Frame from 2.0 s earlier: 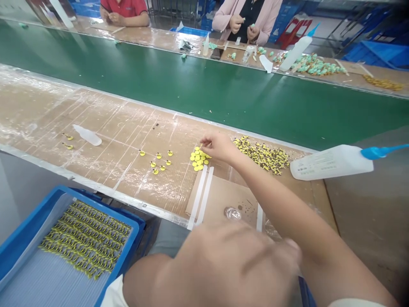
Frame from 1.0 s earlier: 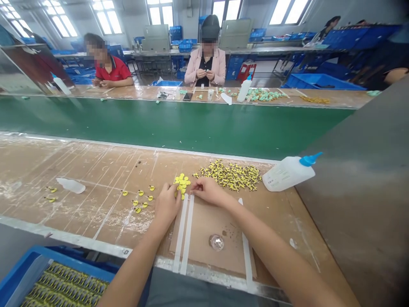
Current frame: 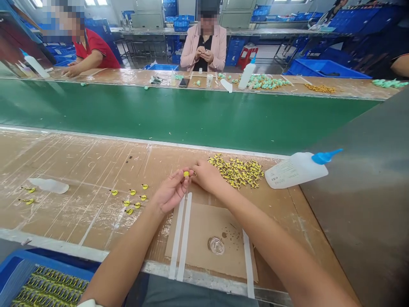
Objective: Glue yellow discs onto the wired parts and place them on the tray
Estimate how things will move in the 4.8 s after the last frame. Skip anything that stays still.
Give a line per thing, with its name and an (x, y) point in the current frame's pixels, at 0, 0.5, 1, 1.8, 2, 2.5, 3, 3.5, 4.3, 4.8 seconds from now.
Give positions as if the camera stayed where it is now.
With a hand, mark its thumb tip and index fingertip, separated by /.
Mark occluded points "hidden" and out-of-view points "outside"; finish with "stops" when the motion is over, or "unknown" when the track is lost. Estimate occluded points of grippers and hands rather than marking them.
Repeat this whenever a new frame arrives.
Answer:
yellow disc: (186, 174) (190, 176) (199, 182) (196, 221) stops
yellow and black wired part: hidden (202, 163) (240, 189) (232, 226) (227, 231) (223, 237) (234, 217) (230, 224) (220, 245) (218, 246)
left hand: (184, 171)/(185, 170) (190, 179)/(191, 172) (198, 184)/(201, 178) (198, 227)/(195, 215) (199, 227)/(196, 214) (197, 224)/(195, 214) (197, 224)/(196, 214) stops
right hand: (189, 175)/(191, 173) (200, 161)/(200, 166) (244, 187)/(240, 186) (236, 228)/(236, 222) (231, 238)/(231, 236) (230, 244)/(226, 241) (236, 221)/(232, 216) (233, 228)/(231, 221) (224, 248)/(219, 243) (224, 247)/(219, 244)

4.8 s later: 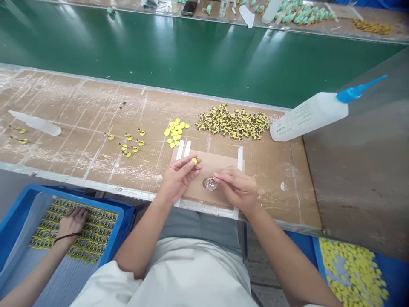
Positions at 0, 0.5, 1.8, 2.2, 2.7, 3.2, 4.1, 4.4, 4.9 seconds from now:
yellow disc: (194, 160) (194, 161) (197, 161) (206, 158) (209, 161) stops
yellow and black wired part: (213, 179) (215, 178) (229, 166) (222, 152) (218, 159) stops
left hand: (194, 163)/(196, 156) (194, 163)/(195, 156) (198, 163)/(198, 155) (206, 160)/(206, 152) (210, 163)/(209, 155) stops
right hand: (218, 181)/(214, 176) (221, 181)/(216, 174) (232, 165)/(233, 160) (227, 153)/(229, 148) (223, 161)/(226, 154) (223, 163)/(225, 155) stops

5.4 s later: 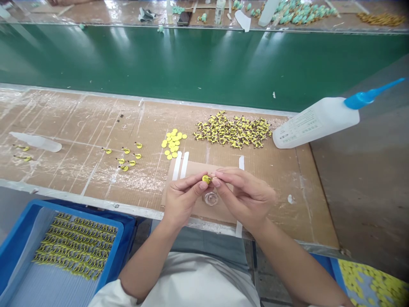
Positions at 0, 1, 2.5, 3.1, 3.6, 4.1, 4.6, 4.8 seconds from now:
yellow disc: (205, 179) (206, 179) (205, 181) (206, 186) (207, 194) (209, 211) (211, 219) (211, 220)
yellow and black wired part: (209, 178) (209, 178) (208, 181) (208, 185) (210, 192) (211, 207) (212, 215) (212, 216)
left hand: (207, 183)/(205, 173) (207, 184)/(205, 173) (206, 187)/(204, 175) (209, 194)/(206, 180) (209, 197)/(206, 185) (213, 215)/(208, 205) (212, 221)/(213, 212) (210, 222)/(214, 215)
right hand: (216, 183)/(217, 178) (215, 182)/(215, 179) (215, 184)/(210, 183) (216, 191)/(213, 189) (217, 194)/(214, 187) (216, 206)/(215, 196) (217, 215)/(215, 209) (217, 215)/(215, 210)

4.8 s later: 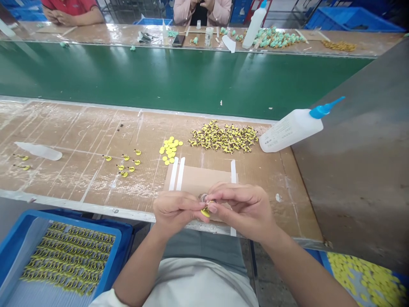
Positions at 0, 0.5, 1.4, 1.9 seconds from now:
yellow disc: (205, 213) (203, 219) (203, 204) (201, 205)
yellow and black wired part: (206, 210) (204, 215) (205, 201) (203, 202)
left hand: (205, 216)/(207, 208) (203, 220)/(207, 212) (206, 213)/(206, 196) (202, 209)/(205, 196)
right hand: (211, 209)/(209, 204) (209, 214)/(205, 209) (210, 201)/(212, 195) (210, 205)/(211, 199)

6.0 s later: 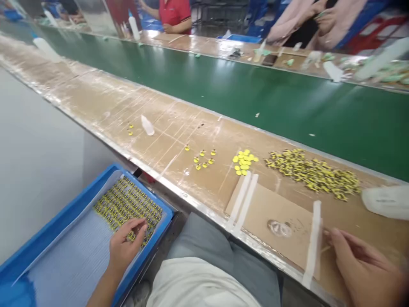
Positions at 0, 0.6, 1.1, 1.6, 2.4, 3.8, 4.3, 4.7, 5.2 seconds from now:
yellow disc: hidden hidden hidden hidden (244, 159) hidden hidden hidden (276, 241)
yellow and black wired part: hidden hidden hidden hidden hidden (330, 186) (338, 194) (335, 197) (346, 220)
right hand: (335, 232)/(334, 232) (340, 233)/(331, 231) (337, 232)/(328, 230) (337, 232)/(327, 229) (307, 182)/(313, 183) (331, 186)/(326, 182) (344, 195)/(341, 195) (352, 196)/(340, 193) (351, 223)/(351, 219)

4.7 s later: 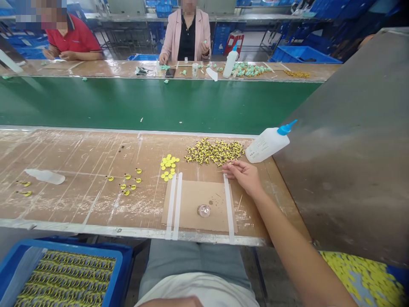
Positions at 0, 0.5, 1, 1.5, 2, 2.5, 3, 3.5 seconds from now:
yellow disc: hidden (185, 232) (183, 215) (185, 210) stops
yellow and black wired part: (224, 168) (232, 182) (217, 198) (209, 201) (208, 204) stops
right hand: (228, 165)/(228, 163) (232, 183)/(234, 180) (220, 199)/(220, 196) (212, 203)/(212, 201) (211, 204)/(210, 201) (209, 207)/(207, 204) stops

